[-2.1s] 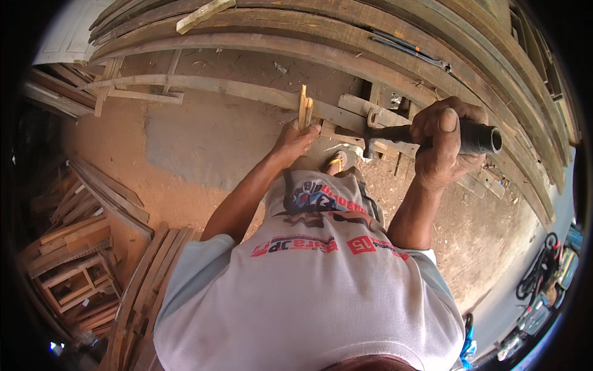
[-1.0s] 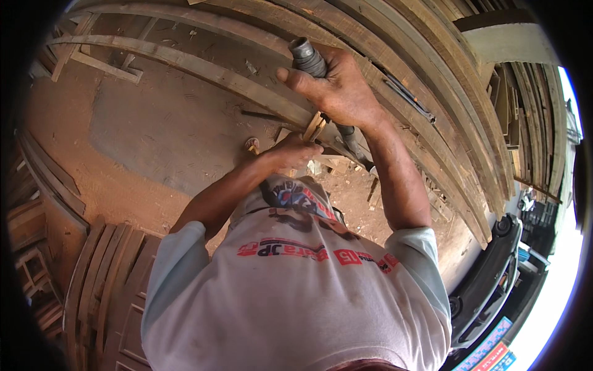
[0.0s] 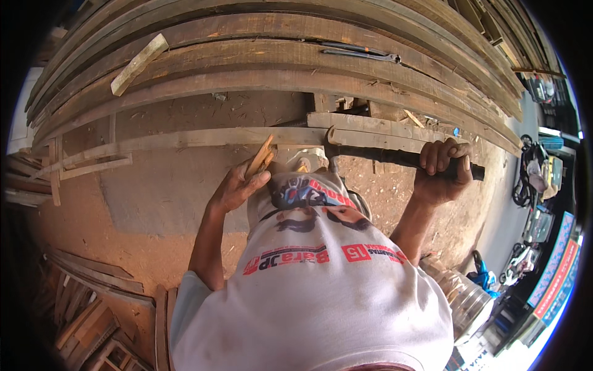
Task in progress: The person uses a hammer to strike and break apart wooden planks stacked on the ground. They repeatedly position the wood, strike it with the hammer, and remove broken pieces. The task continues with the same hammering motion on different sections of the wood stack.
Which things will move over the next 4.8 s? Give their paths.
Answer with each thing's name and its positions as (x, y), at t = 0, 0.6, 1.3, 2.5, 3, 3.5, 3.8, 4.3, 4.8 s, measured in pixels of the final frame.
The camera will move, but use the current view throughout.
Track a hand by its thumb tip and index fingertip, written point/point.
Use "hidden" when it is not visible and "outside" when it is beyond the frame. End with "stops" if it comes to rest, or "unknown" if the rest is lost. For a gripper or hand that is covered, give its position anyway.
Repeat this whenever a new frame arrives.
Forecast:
claw hammer with black handle: (397, 158) (388, 211) (394, 228) (369, 214) (389, 209) (433, 250) (461, 238) (440, 197) (440, 202)
bunch of small wood splinters: (260, 160) (270, 172) hidden hidden hidden hidden hidden hidden hidden
long wooden plank with short board nailed on: (255, 136) (255, 136) (255, 136) (255, 136) (256, 140) (273, 116) (259, 107) (293, 115) (304, 129)
left hand: (267, 173)/(262, 175) (271, 183)/(264, 179) (325, 196)/(316, 184) (219, 157)/(220, 130) (224, 161)/(216, 134) (225, 129)/(209, 116) (229, 105)/(213, 98) (275, 119)/(259, 99) (261, 146)/(249, 116)
right hand: (470, 162)/(454, 155) (377, 204)/(379, 209) (383, 221)/(385, 226) (353, 201)/(355, 205) (379, 197)/(379, 204) (440, 247)/(434, 241) (467, 259)/(467, 244) (454, 200)/(452, 202) (461, 215)/(450, 207)

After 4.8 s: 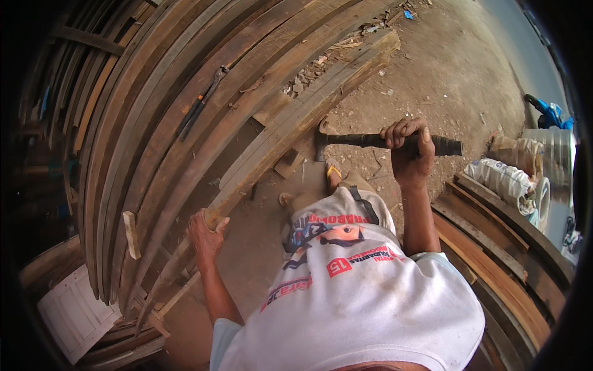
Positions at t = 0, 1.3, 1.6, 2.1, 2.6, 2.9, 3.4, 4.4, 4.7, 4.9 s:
claw hammer with black handle: (385, 142) (401, 143) (309, 100) (244, 97) (336, 167) (388, 196) (494, 221) (481, 109) (495, 89) (505, 86)
long wooden plank with short board nailed on: (233, 190) (211, 215) (208, 233) (206, 238) (225, 199) (271, 178) (409, 167) hidden hidden hidden
left hand: (228, 221)/(204, 210) (236, 215)/(216, 201) (233, 202)/(218, 190) (232, 197)/(220, 183) (235, 223)/(215, 196) (269, 177)/(259, 149) (399, 191)/(411, 153) (473, 88)/(466, 88) (492, 82)/(486, 82) (504, 80)/(499, 80)
right hand: (426, 131)/(407, 133) (485, 175)/(437, 123) (352, 43)/(320, 48) (195, 78)/(211, 73) (290, 165)/(309, 160) (360, 194)/(374, 197) (493, 231)/(479, 209) (494, 97)/(498, 89) (505, 84)/(510, 79) (512, 79)/(516, 78)

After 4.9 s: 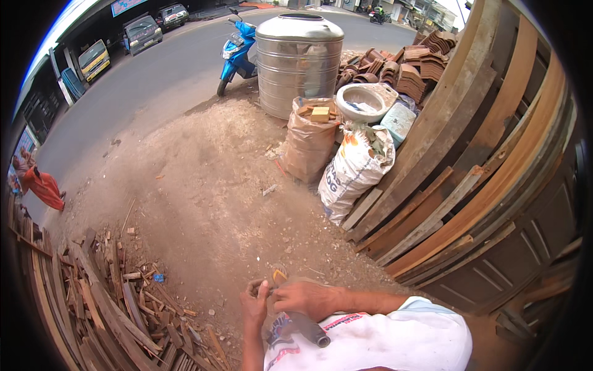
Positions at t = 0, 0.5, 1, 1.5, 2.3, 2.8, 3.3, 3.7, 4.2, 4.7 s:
claw hammer with black handle: (296, 317) (237, 223) (219, 167) (236, 175) (303, 225) (321, 186) (334, 192) (349, 202) (364, 253) (388, 249)
left hand: (263, 278)/(261, 277) (218, 190)/(221, 196) (220, 145)/(223, 155) (258, 156)/(258, 164) (312, 198)/(308, 204) (319, 165)/(317, 180) (328, 170)/(326, 184) (343, 170)/(340, 186) (367, 225)/(360, 235) (396, 224)/(384, 234)
right hand: (288, 322)/(279, 308) (226, 214)/(221, 204) (205, 154)/(207, 146) (222, 153)/(230, 147) (284, 206)/(291, 201) (301, 174)/(311, 163) (315, 179)/(318, 171) (330, 187)/(335, 179) (349, 234)/(356, 227) (377, 229)/(386, 223)

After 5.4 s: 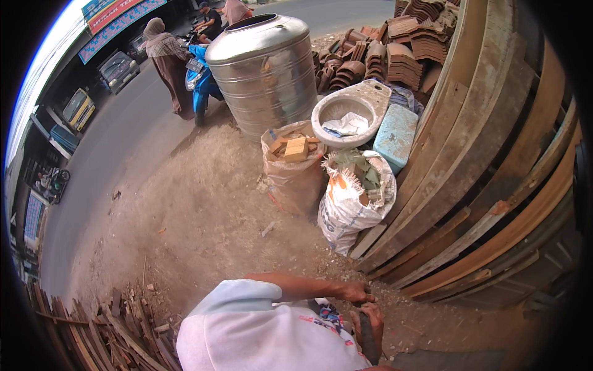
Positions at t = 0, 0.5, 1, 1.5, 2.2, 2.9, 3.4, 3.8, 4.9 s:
claw hammer with black handle: (365, 326) (386, 345) outside outside outside outside outside outside hidden
left hand: (377, 299)/(363, 301) (399, 316)/(387, 313) (415, 365)/(406, 358) (424, 360)/(417, 356) (422, 306)/(419, 303) outside unknown
right hand: (353, 315)/(361, 311) (378, 333)/(389, 329) outside outside (344, 370)/(337, 369) outside outside outside unknown

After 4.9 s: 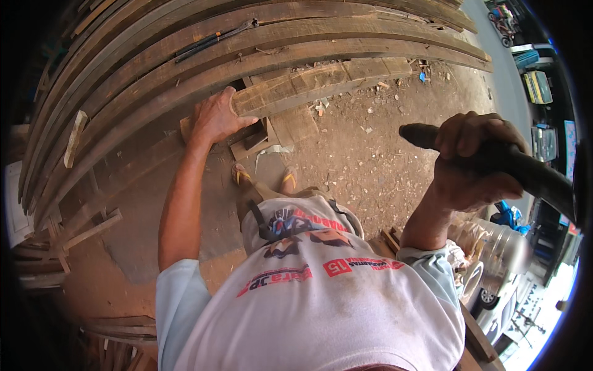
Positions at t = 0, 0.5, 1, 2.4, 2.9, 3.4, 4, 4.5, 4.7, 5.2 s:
claw hammer with black handle: (496, 156) (364, 110) (351, 116) (443, 121) (381, 139) (367, 155) (351, 157) (328, 143) (334, 140) (326, 145)
long wooden plank with short board nailed on: (208, 128) (207, 123) (204, 122) (203, 123) (192, 125) (197, 120) stops
left hand: (253, 122)/(231, 91) (253, 119)/(231, 90) (257, 119)/(232, 88) (257, 120)/(232, 87) (223, 126)/(228, 85) (226, 144)/(231, 98) (224, 121)/(228, 96) (227, 115)/(229, 96) stops
right hand: (511, 206)/(486, 118) (365, 109)/(361, 128) (342, 120)/(351, 130) (415, 138)/(390, 98) (369, 152)/(368, 158) (358, 164)/(357, 171) (346, 170)/(349, 175) (326, 158)/(335, 161) (331, 157)/(336, 163) (326, 160)/(331, 165)

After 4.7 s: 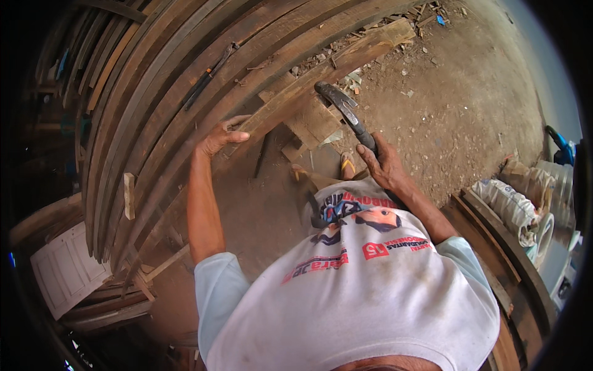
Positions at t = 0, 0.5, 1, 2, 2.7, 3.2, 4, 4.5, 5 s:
claw hammer with black handle: (358, 128) (353, 134) (406, 126) (393, 113) (388, 58) (377, 57) (365, 140) (387, 123) (434, 139)
long wooden plank with short board nailed on: (225, 148) (228, 150) (242, 162) (231, 151) (230, 162) (232, 157) (227, 144) (227, 141) (236, 159)
left hand: (248, 140)/(249, 120) (248, 140)/(247, 119) (273, 169)/(252, 135) (265, 146)/(236, 123) (272, 145)/(241, 127) (272, 140)/(240, 123) (263, 137)/(235, 107) (251, 148)/(239, 110) (262, 162)/(251, 132)
right hand: (358, 148)/(368, 150) (356, 151)/(367, 152) (399, 132)/(399, 144) (390, 129)/(393, 136) (385, 94)/(389, 97) (381, 93)/(390, 95) (371, 157)/(382, 159) (391, 147)/(391, 141) (431, 154)/(418, 131)

